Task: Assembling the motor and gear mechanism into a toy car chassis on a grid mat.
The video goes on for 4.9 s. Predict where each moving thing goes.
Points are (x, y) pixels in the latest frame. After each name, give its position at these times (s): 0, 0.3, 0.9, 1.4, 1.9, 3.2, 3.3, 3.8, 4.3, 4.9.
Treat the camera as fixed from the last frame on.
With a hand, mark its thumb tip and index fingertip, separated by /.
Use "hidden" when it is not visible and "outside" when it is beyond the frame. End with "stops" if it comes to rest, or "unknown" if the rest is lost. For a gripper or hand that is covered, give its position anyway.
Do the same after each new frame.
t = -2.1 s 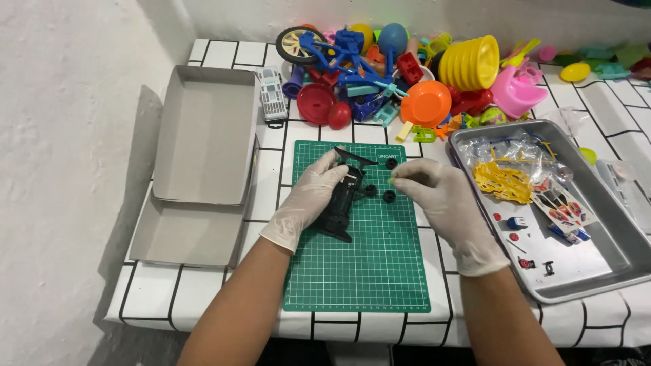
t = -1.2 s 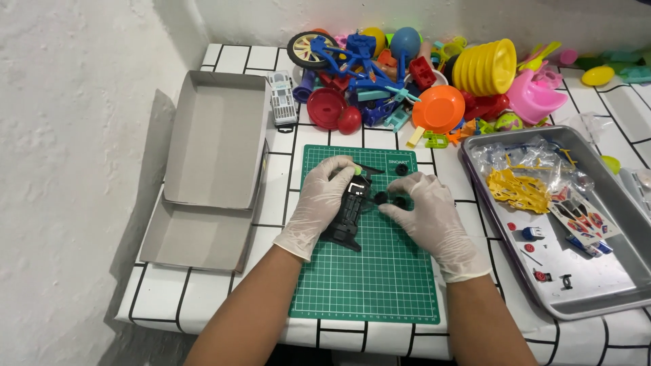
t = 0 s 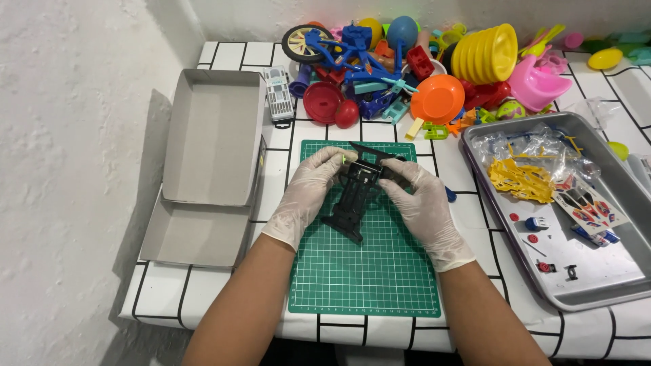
small green gear: (345, 160) (343, 159) (347, 158) (346, 157) (348, 162) (360, 160) stops
left hand: (346, 153)/(355, 152) (347, 155)/(355, 150) (348, 155)/(351, 145) (347, 157)/(348, 148) (352, 163)/(349, 151) (365, 167)/(361, 151) (364, 167)/(360, 151) (359, 162)/(355, 150) stops
right hand: (379, 182)/(382, 158) (377, 184)/(381, 160) (378, 185)/(383, 162) (377, 182)/(380, 161) (380, 178)/(376, 161) (382, 174)/(386, 154) (382, 173)/(386, 154) (383, 174)/(388, 154) (385, 176)/(392, 159) (389, 175)/(395, 164)

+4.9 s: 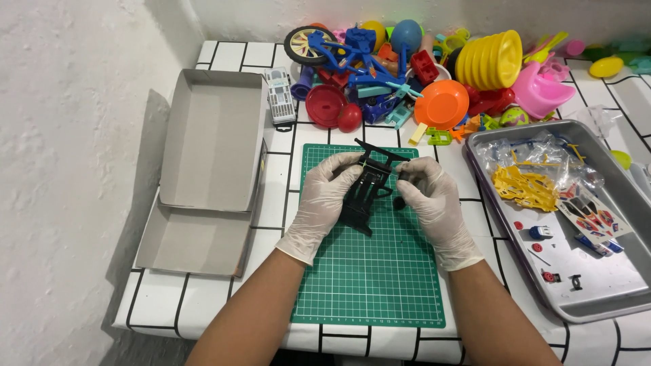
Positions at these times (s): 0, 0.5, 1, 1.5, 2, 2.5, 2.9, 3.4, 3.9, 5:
black toy car chassis: (365, 190) (364, 188) (365, 188) (368, 192) (367, 191) (365, 192) (362, 216) (372, 183) (349, 153) (334, 165)
small green gear: (364, 165) (362, 163) (361, 163) (361, 167) (362, 166) (363, 167) (375, 191) (398, 166) (376, 163) (357, 180)
black wheel with metal axle: (403, 176) (403, 175) (403, 175) (403, 177) (400, 175) (396, 174) (401, 204) (406, 199) (360, 193) hidden
small black wheel: (399, 203) (399, 203) (399, 203) (399, 203) (399, 203) (399, 203) (399, 203) (399, 203) hidden (415, 194)
left hand: (368, 165)/(366, 154) (367, 165)/(364, 153) (364, 169)/(361, 149) (365, 172)/(362, 153) (366, 169)/(363, 151) (366, 169)/(364, 153) (373, 196)/(373, 170) (270, 134)/(297, 125) (333, 153)/(362, 133) (319, 141)/(351, 143)
right hand: (395, 182)/(400, 170) (395, 181)/(402, 169) (395, 182)/(402, 169) (394, 186)/(400, 172) (390, 183)/(399, 164) (389, 183)/(395, 165) (399, 176)/(393, 164) (411, 166)/(408, 160) (378, 178)/(380, 169) (410, 199)/(409, 184)

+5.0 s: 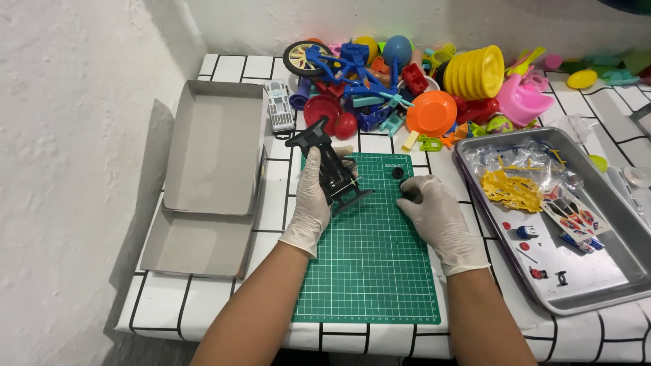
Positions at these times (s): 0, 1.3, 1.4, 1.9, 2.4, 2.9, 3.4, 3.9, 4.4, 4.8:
black toy car chassis: (332, 169) (342, 172) (342, 173) (343, 174) (343, 177) (346, 178) (350, 178) (352, 173) (343, 175) (345, 180)
small green gear: (353, 183) (361, 189) (361, 189) (360, 190) (358, 194) (358, 196) stops
small black wheel: (408, 196) (376, 184) (375, 184) (374, 186) (371, 189) (369, 190) (367, 190) (368, 190) (373, 190) (375, 196)
left hand: (317, 146)/(347, 149) (346, 152)/(363, 152) (347, 152)/(364, 153) (347, 151)/(362, 153) (347, 158)/(362, 157) (349, 160)/(363, 160) (356, 164)/(363, 161) (366, 171)/(362, 181) (352, 159)/(364, 157) (360, 164)/(369, 160)
right hand: (403, 202)/(402, 187) (378, 183)/(381, 185) (378, 183)/(380, 185) (376, 185)/(378, 187) (369, 190)/(372, 190) (367, 190)/(369, 190) (365, 191)/(368, 193) (369, 190)/(371, 192) (378, 184)/(375, 183) (379, 188)/(371, 188)

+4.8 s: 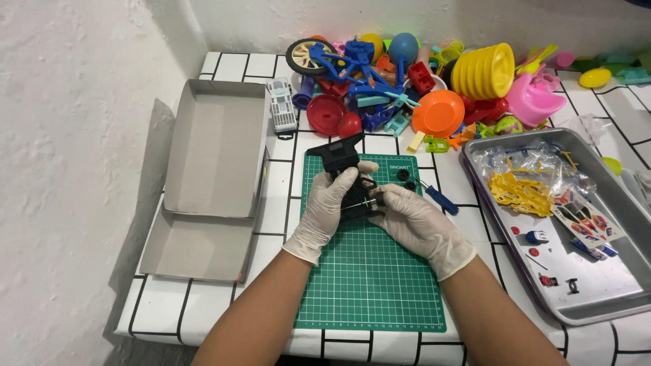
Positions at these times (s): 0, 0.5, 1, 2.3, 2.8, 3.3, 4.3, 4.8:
small green gear: (366, 202) (367, 208) (366, 207) (378, 189) (377, 188) (378, 189) (375, 191) (366, 180)
small black wheel: (379, 199) (381, 203) (380, 203) (386, 183) (384, 183) (383, 184) (381, 185) (373, 171)
left hand: (364, 167)/(374, 163) (374, 173)/(379, 171) (377, 172)/(377, 180) (373, 159)/(375, 159) (372, 159)/(374, 165) (369, 164)/(374, 156) (366, 165)/(372, 148) (354, 155)/(350, 155)
right hand: (383, 192)/(375, 192) (383, 192)/(379, 205) (382, 192)/(379, 204) (386, 186)/(378, 171) (410, 165)/(399, 162) (388, 186)/(388, 159) (380, 187)/(383, 166) (344, 221)/(376, 154)

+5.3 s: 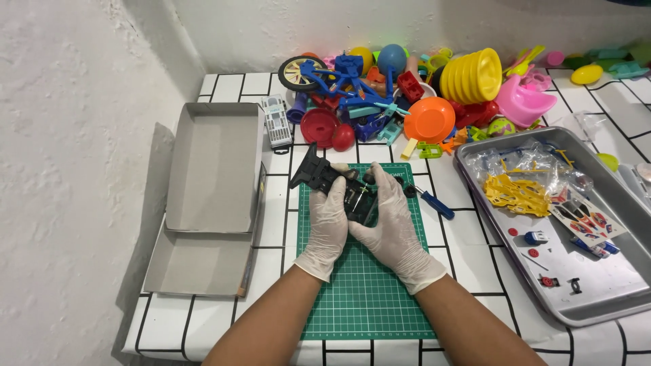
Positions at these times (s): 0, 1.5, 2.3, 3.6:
small black wheel: (369, 179) (368, 184) (371, 193) (371, 195)
left hand: (345, 171)/(348, 163) (345, 176)/(347, 168) (355, 168)/(355, 171) (346, 176)/(356, 174)
right hand: (351, 224)/(374, 163) (346, 226)/(365, 173) (399, 176)/(386, 178) (373, 193)/(376, 171)

